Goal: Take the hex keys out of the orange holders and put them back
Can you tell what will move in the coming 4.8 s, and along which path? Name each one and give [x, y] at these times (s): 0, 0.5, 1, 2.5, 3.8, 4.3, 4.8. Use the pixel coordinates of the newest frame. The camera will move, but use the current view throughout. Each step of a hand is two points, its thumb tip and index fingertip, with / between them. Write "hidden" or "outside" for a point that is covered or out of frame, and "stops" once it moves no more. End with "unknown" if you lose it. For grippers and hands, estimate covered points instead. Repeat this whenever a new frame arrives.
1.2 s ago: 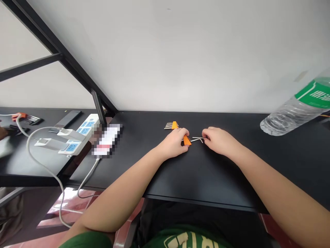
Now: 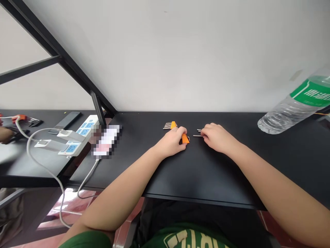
orange hex key holder: [185, 139] [186, 140] [185, 140] [187, 139] [189, 141] stops
bunch of silver hex keys: [200, 136] [203, 134] [203, 136] [204, 137] [209, 138] [207, 135] hidden
left hand: [184, 144]/[187, 135] [185, 145]/[187, 136] [185, 145]/[187, 136] [186, 145]/[189, 135] [188, 146]/[191, 136] [189, 146]/[192, 135] [189, 144]/[197, 138]
right hand: [206, 135]/[204, 138] [211, 134]/[207, 132] [210, 138]/[210, 138] [206, 138]/[211, 140] [212, 141]/[209, 133] [212, 137]/[209, 134] [194, 140]/[194, 139]

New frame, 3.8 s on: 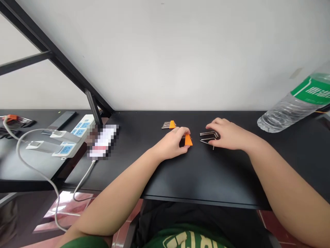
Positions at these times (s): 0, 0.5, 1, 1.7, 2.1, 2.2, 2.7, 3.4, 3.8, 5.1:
bunch of small silver hex keys: hidden hidden hidden hidden hidden [197, 132] [195, 135] [202, 144] [204, 143] [206, 138]
left hand: [187, 146]/[190, 135] [188, 146]/[191, 134] [188, 144]/[196, 138] [190, 145]/[196, 133] [190, 140]/[195, 136] [188, 140]/[195, 135] [187, 142]/[191, 134] [186, 146]/[190, 136] [185, 145]/[190, 135] [186, 144]/[190, 133]
right hand: [211, 140]/[208, 132] [211, 136]/[208, 133] [193, 139]/[193, 139] [192, 135]/[195, 138] [193, 135]/[197, 136] [194, 134]/[198, 136] [195, 136]/[198, 137] [205, 144]/[209, 146] [211, 143]/[214, 145] [213, 140]/[210, 135]

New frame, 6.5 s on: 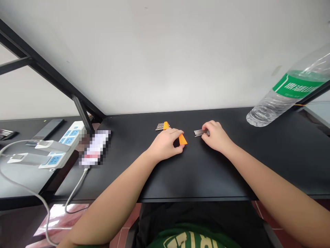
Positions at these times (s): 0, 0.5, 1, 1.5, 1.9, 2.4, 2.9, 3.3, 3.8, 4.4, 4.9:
orange hex key holder: [183, 140] [183, 141] [183, 137] [185, 138] [182, 139] [180, 137] [185, 132] [183, 131] [182, 132] [185, 135] [184, 135]
silver hex key: hidden [207, 128] [198, 134] [195, 140] [183, 144] hidden hidden hidden hidden hidden hidden
silver hex key: hidden hidden hidden hidden hidden [202, 130] [207, 129] [195, 132] [192, 132] hidden hidden
left hand: [182, 145]/[185, 134] [182, 146]/[185, 135] [182, 143]/[185, 129] [184, 144]/[188, 129] [183, 145]/[186, 130] [183, 142]/[183, 129] [186, 138]/[188, 125] [186, 136]/[185, 124] [185, 138]/[185, 125] [188, 141]/[189, 128] [186, 141]/[188, 128]
right hand: [205, 134]/[203, 132] [215, 132]/[214, 131] [206, 134]/[202, 135] [195, 141]/[195, 141] [182, 145]/[184, 140] [210, 130]/[208, 132] [213, 134]/[213, 133] [200, 132]/[196, 134] [200, 131]/[195, 135] [202, 133]/[199, 132] [211, 134]/[210, 135]

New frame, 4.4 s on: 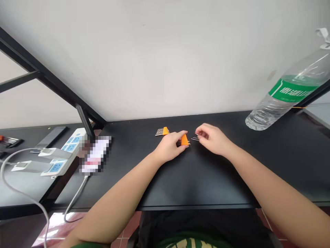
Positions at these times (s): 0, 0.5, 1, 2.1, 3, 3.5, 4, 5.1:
silver hex key: hidden [203, 136] [192, 139] hidden hidden hidden hidden hidden
silver hex key: hidden hidden hidden [201, 136] [191, 139] hidden hidden hidden
right hand: [202, 138]/[198, 137] [211, 139]/[209, 140] [199, 139]/[196, 142] [208, 137]/[207, 140] [199, 139]/[194, 142] [201, 135]/[198, 135] [206, 139]/[204, 141] [204, 141]/[202, 142]

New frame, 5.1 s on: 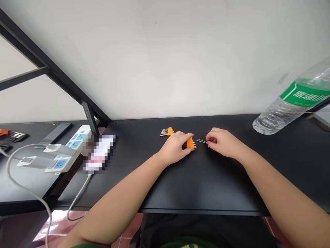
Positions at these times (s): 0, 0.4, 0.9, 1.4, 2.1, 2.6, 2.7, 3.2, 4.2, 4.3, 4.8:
silver hex key: [204, 141] [201, 145] [198, 139] [196, 139] [196, 142] hidden hidden hidden hidden hidden hidden
small silver hex key: hidden hidden hidden hidden hidden [210, 140] [211, 141] [208, 135] [200, 137] [198, 137] [197, 138]
right hand: [210, 143]/[208, 144] [208, 147]/[208, 149] [205, 140]/[200, 142] [207, 141]/[199, 145] [197, 142]/[199, 142] [215, 143]/[214, 144] [217, 146]/[216, 146] [212, 136]/[207, 137] [207, 143]/[207, 144] [204, 140]/[203, 143] [204, 138]/[200, 142]

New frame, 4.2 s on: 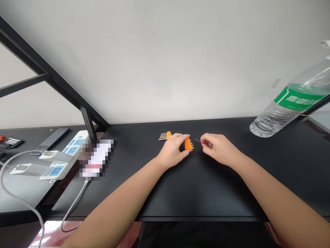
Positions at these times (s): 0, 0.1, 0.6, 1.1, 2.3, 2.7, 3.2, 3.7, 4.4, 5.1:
orange hex key holder: [188, 145] [189, 145] [190, 147] [191, 149] [194, 153] [190, 147] [190, 149] [191, 149] [191, 151] [194, 152]
small silver hex key: hidden hidden hidden hidden hidden [209, 148] [196, 143] [197, 144] [195, 145] hidden
left hand: [190, 150]/[191, 136] [191, 150]/[192, 137] [192, 153]/[193, 139] [193, 155]/[195, 141] [196, 158]/[198, 144] [190, 153]/[191, 138] [191, 154]/[191, 143] [191, 155]/[191, 144] [193, 158]/[191, 145] [196, 157]/[195, 146]
right hand: [206, 147]/[206, 148] [203, 144]/[202, 147] [203, 142]/[199, 146] [204, 145]/[200, 149] [197, 145]/[199, 145] [216, 150]/[217, 153] [205, 146]/[203, 149] [208, 146]/[201, 149] [207, 148]/[200, 152] [192, 150]/[199, 154]

